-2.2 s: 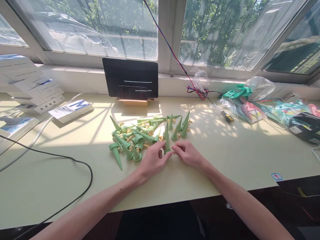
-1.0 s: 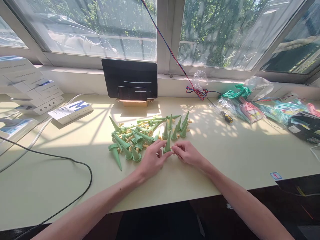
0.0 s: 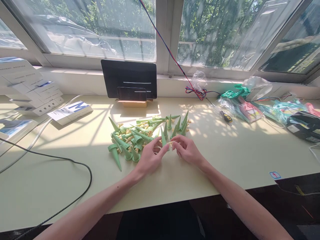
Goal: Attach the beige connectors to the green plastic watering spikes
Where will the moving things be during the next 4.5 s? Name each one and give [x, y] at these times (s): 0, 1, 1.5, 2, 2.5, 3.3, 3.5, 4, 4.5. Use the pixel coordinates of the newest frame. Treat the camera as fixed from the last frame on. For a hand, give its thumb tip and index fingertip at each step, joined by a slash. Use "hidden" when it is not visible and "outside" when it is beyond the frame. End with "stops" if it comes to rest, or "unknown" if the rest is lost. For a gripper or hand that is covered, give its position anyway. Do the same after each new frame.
green plastic watering spike: [163, 139] [162, 142] [163, 143] [164, 144] [167, 146] [170, 145] [169, 146] [170, 145] [171, 142]
beige connector: [170, 143] [167, 147] [168, 148] [170, 149] [173, 150] stops
left hand: [170, 146]/[167, 140] [168, 144]/[163, 139] [169, 144]/[164, 144] [171, 150]/[165, 145] [172, 154]/[170, 141] [169, 146]/[174, 145] [168, 143]/[175, 147] [168, 145]/[174, 145] [169, 147]/[171, 138]
right hand: [172, 142]/[171, 143] [172, 150]/[169, 152] [173, 151]/[168, 154] [173, 147]/[172, 152] [171, 147]/[175, 152] [172, 148]/[171, 153] [172, 148]/[172, 154] [172, 148]/[177, 157] [172, 146]/[177, 154]

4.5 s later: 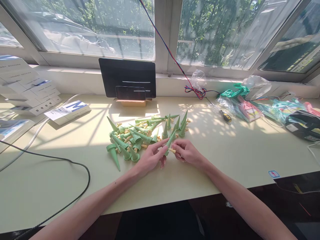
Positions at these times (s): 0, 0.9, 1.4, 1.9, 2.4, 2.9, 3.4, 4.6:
left hand: [168, 147]/[170, 138] [170, 149]/[170, 138] [170, 148]/[171, 140] [170, 148]/[171, 141] [171, 148]/[171, 141] [171, 149]/[172, 144] [171, 149]/[171, 142] [172, 149]/[174, 146]

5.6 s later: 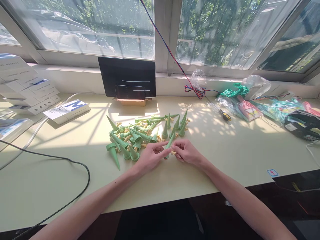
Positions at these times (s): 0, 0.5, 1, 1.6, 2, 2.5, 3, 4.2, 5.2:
beige connector: [173, 153] [173, 152] [173, 149] [171, 146] [171, 147] [171, 149] [172, 151] [172, 150] hidden
right hand: [170, 147]/[175, 154] [170, 146]/[176, 153] [171, 143]/[177, 151] [169, 145]/[173, 147] [170, 147]/[176, 151] [169, 149]/[178, 153] stops

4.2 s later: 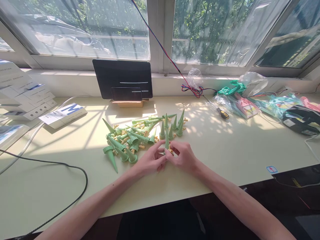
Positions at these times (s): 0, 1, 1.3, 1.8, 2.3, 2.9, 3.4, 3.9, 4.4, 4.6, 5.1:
green plastic watering spike: [167, 142] [166, 143] [166, 143] [166, 143] [156, 134] [165, 151] [165, 156] [163, 158] stops
beige connector: [170, 151] hidden hidden hidden [162, 137] [170, 153] [169, 157] stops
left hand: [171, 155]/[170, 143] [172, 155]/[168, 147] [172, 154]/[168, 147] [171, 154]/[168, 146] [164, 143]/[160, 132] [171, 159]/[171, 149] [170, 160]/[168, 157] [170, 160]/[165, 160] [167, 151]/[162, 158] [166, 150]/[163, 154] [160, 146]/[158, 147]
right hand: [168, 151]/[176, 155] [170, 148]/[177, 155] [170, 148]/[177, 155] [169, 149]/[177, 154] [172, 138]/[174, 149] [172, 138]/[176, 149] [171, 139]/[176, 148] [170, 139]/[177, 148] [169, 144]/[163, 141] [170, 146]/[162, 141] [167, 147]/[163, 145]

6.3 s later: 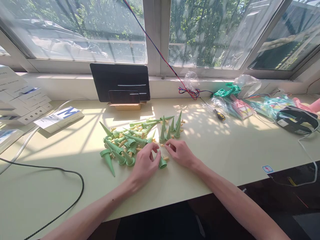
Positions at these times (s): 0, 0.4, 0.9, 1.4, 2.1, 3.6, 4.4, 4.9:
small beige connector piece: [162, 146] [162, 147] [163, 147] [161, 145] [161, 146] [166, 141] [163, 145] [163, 146]
left hand: [160, 152]/[160, 151] [161, 153]/[161, 149] [162, 151]/[162, 152] [161, 148]/[159, 148] [160, 145]/[157, 145] [166, 151]/[164, 156] [162, 147]/[162, 151] [163, 147]/[163, 153]
right hand: [166, 146]/[167, 150] [165, 146]/[167, 151] [166, 144]/[169, 151] [166, 148]/[165, 143] [165, 149]/[162, 142] [168, 141]/[166, 142] [166, 143]/[164, 144] [165, 144]/[165, 147]

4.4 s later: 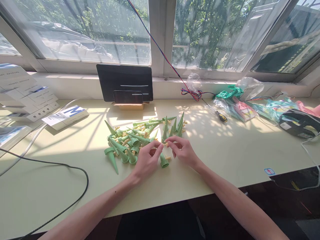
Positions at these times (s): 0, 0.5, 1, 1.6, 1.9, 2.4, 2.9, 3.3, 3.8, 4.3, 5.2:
green plastic watering spike: [163, 161] [163, 161] [163, 161] [163, 161] [163, 161] [163, 161] [162, 157] [163, 157] [163, 158] [163, 154] [157, 139]
beige connector: [169, 159] [169, 159] [169, 159] [169, 159] [169, 159] [168, 158] [167, 157] [166, 156] [168, 158] [168, 153] [163, 142]
small beige connector piece: [165, 145] [165, 145] [166, 146] [165, 146] [166, 145] [170, 141] stops
left hand: [164, 146]/[164, 151] [165, 147]/[165, 153] [165, 147]/[165, 153] [165, 147]/[165, 152] [164, 146]/[164, 152] [170, 158]/[167, 162] [170, 157]/[166, 155] [170, 159]/[166, 157] [171, 159]/[167, 160] [168, 157]/[169, 150] [164, 146]/[163, 140]
right hand: [168, 143]/[166, 144] [167, 144]/[167, 146] [167, 143]/[167, 147] [167, 144]/[167, 147] [168, 143]/[168, 147] [173, 137]/[172, 143] stops

